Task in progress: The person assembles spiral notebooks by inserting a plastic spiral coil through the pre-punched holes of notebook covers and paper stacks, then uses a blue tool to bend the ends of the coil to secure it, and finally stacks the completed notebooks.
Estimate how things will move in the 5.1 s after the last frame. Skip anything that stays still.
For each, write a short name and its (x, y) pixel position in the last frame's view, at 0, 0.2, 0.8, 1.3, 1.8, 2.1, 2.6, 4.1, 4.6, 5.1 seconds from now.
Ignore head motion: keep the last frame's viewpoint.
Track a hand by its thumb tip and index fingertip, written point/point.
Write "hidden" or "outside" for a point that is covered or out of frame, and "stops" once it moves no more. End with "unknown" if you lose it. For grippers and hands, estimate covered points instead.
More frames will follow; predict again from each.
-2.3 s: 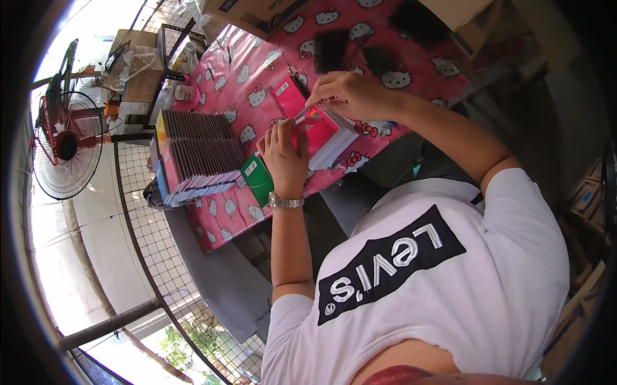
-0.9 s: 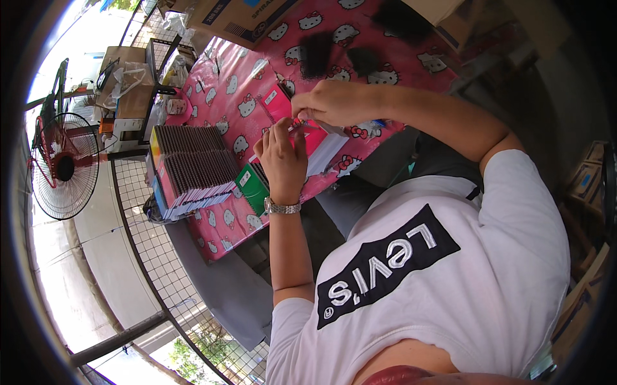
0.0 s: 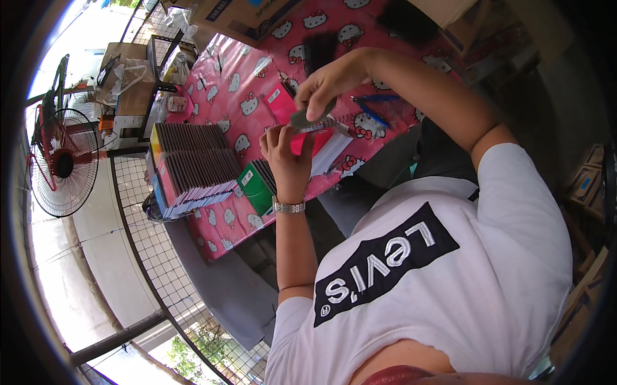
dark green rubber pad: (310, 116) (302, 101) (339, 89) (369, 81) (363, 85) (367, 84) (302, 115) (347, 57) (302, 114) (291, 117)
black spiral coil: (325, 123) (324, 123) (325, 113) (325, 122) (330, 128) (328, 132) (327, 129) (324, 118) (310, 127) (312, 125)
left hand: (312, 136)/(298, 127) (311, 137)/(298, 129) (312, 130)/(298, 124) (313, 130)/(301, 118) (314, 131)/(309, 120) (315, 133)/(308, 124) (314, 137)/(301, 126) (304, 139)/(292, 131) (301, 141)/(285, 135) (298, 139)/(286, 133)
right hand: (309, 113)/(304, 118) (302, 102)/(298, 108) (335, 118)/(334, 102) (330, 119)/(321, 108) (376, 94)/(365, 84) (373, 96)/(361, 80) (309, 120)/(307, 119) (304, 119)/(305, 119) (314, 112)/(300, 112) (302, 107)/(280, 112)

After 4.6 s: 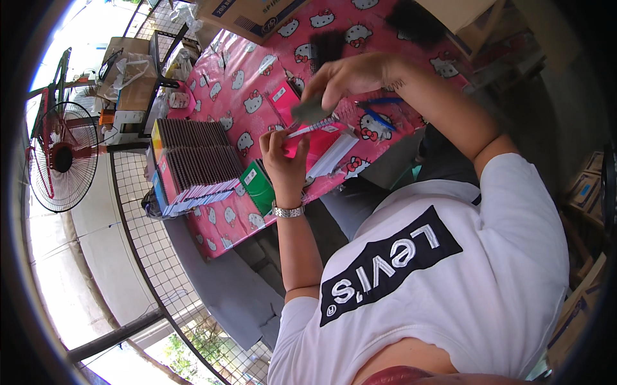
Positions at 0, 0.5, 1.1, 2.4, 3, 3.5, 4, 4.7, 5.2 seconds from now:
dark green rubber pad: (310, 111) (299, 114) hidden (308, 109) (301, 116) (377, 56) stops
blue-handled pliers: (377, 110) (377, 110) (377, 110) (377, 110) (377, 110) (372, 108) (371, 113) (304, 128) (358, 120)
pink notebook: (313, 134) (314, 133) (322, 122) (316, 134) (317, 133) (309, 113) (310, 112) (290, 99) (279, 110)
black spiral coil: (316, 125) (318, 123) (316, 112) (320, 126) (319, 124) (297, 105) (298, 105) (282, 91) (290, 98)
left hand: (306, 138)/(290, 132) (304, 137)/(291, 130) (308, 129)/(295, 125) (305, 138)/(295, 131) (305, 136)/(295, 128) (283, 135)/(283, 129) (287, 134)/(282, 127) (273, 125)/(267, 115) (269, 82)/(270, 81)
right hand: (322, 109)/(306, 109) (311, 104)/(287, 108) (321, 88)/(327, 78) (314, 102)/(292, 111) (313, 111)/(305, 107) (379, 118)/(377, 94) (374, 125)/(372, 100) (312, 143)/(294, 120) (366, 126)/(358, 108)

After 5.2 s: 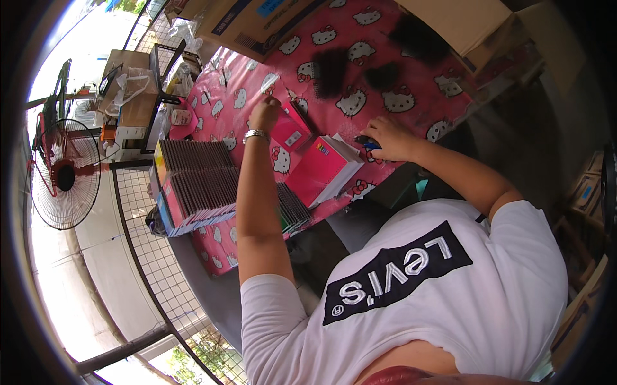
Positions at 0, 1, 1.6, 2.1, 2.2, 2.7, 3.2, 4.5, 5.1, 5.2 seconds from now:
dark green rubber pad: (384, 76) (384, 76) (384, 76) (384, 76) (384, 76) (384, 76) (384, 76) (379, 74) (337, 137) (332, 135)
pink notebook: (315, 169) (315, 169) (327, 153) (321, 154) (322, 153) (312, 150) (314, 151) (319, 154) (324, 158) (324, 160)
black spiral coil: hidden hidden (372, 108) (354, 165) (351, 169) (346, 136) (346, 136) (358, 136) (342, 151) (341, 155)
left hand: (279, 96)/(280, 94) (326, 143)/(318, 128) (335, 168)/(336, 161) (328, 168)/(328, 157) (329, 168)/(328, 156) (314, 159)/(316, 144) (326, 150)/(323, 141) (332, 152)/(327, 141) (333, 159)/(318, 149) (333, 159)/(317, 149)
right hand: (375, 145)/(368, 127) (410, 42)/(408, 38) (375, 105)/(365, 96) (361, 165)/(348, 148) (359, 166)/(345, 151) (341, 137)/(327, 129) (347, 134)/(330, 134) (367, 75)/(375, 61) (342, 142)/(328, 139) (341, 142)/(326, 138)

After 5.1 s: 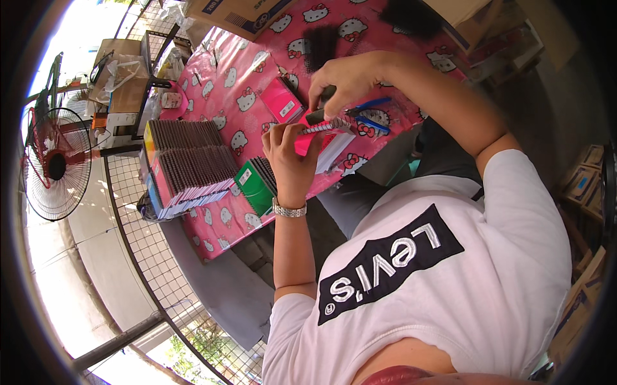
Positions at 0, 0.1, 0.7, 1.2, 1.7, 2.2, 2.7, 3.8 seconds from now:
dark green rubber pad: (319, 108) (314, 106) (296, 111) (376, 52) stops
blue-handled pliers: (368, 115) (368, 115) (368, 115) (368, 115) (322, 140) (301, 156) (359, 108) (381, 112)
pink notebook: (308, 134) (308, 135) (310, 133) (301, 117) (301, 116) (296, 116) (279, 104) (280, 101)
pink notebook: (323, 143) (323, 143) (323, 143) (323, 143) (323, 143) (323, 143) (323, 143) (314, 129)
black spiral coil: (327, 125) (326, 130) (319, 124) (291, 110) (291, 110) (287, 112) (289, 94) (292, 92)
left hand: (319, 136)/(303, 126) (318, 136)/(301, 126) (298, 140)/(285, 132) (281, 143)/(277, 136) (282, 141)/(278, 134) (278, 147)/(276, 137) (267, 113)/(264, 114) (329, 151)/(323, 142)
right hand: (327, 116)/(312, 115) (325, 116)/(310, 114) (306, 119)/(294, 121) (370, 88)/(364, 61) (340, 148)/(325, 117) (315, 166)/(300, 144) (360, 120)/(354, 97) (373, 19)/(367, 12)

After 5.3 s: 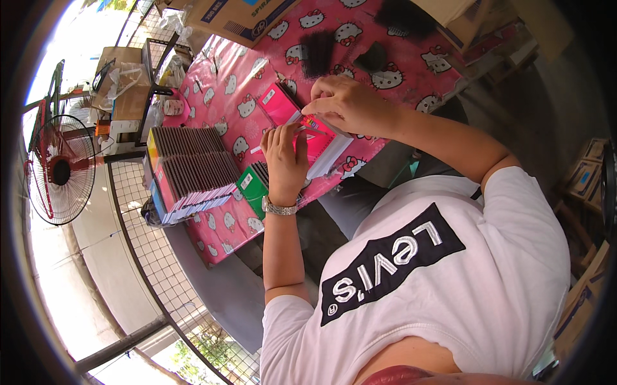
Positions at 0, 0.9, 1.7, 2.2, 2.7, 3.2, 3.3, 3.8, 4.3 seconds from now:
dark green rubber pad: (371, 58) (371, 58) (371, 58) (371, 58) (371, 58) (370, 58) (355, 73) (303, 123) (303, 122)
pink notebook: (292, 129) (297, 136) (295, 145) (291, 145) (295, 144) (304, 146) (297, 153) (308, 144) (312, 142)
black spiral coil: (323, 116) (317, 133) (316, 139) (322, 133) (321, 130) (328, 133) (321, 140) (324, 134) (323, 127)
left hand: (301, 134)/(300, 125) (314, 139)/(308, 126) (314, 142)/(308, 129) (315, 140)/(307, 129) (314, 137)/(306, 129) (312, 141)/(305, 129) (308, 146)/(298, 136) (316, 143)/(300, 132) (306, 142)/(290, 131)
right hand: (323, 117)/(310, 113) (324, 134)/(303, 116) (320, 129)/(316, 124) (335, 84)/(339, 76) (326, 129)/(320, 122) (359, 69)/(359, 54) (353, 85)/(348, 69) (316, 123)/(304, 125) (307, 114)/(299, 118)

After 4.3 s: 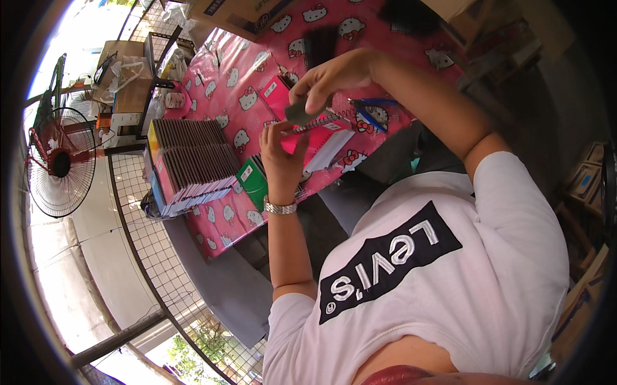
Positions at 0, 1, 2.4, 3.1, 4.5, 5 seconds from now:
dark green rubber pad: (304, 112) (298, 98) (380, 56) stops
blue-handled pliers: (369, 111) (369, 111) (353, 101) (354, 87) (378, 110) (378, 110)
pink notebook: (312, 131) (313, 129) (306, 113) (298, 112) (283, 97) (282, 95)
black spiral coil: (325, 119) (317, 122) (294, 104) (288, 109) (294, 89) (294, 87)
left hand: (307, 135)/(292, 123) (298, 136)/(291, 126) (279, 135)/(276, 129) (284, 139)/(279, 133) (283, 104)/(268, 91) (323, 138)/(315, 124)
right hand: (308, 105)/(300, 110) (292, 95)/(288, 105) (357, 118)/(353, 94) (346, 104)/(341, 78) (397, 25)/(401, 21) (399, 27)/(400, 20)

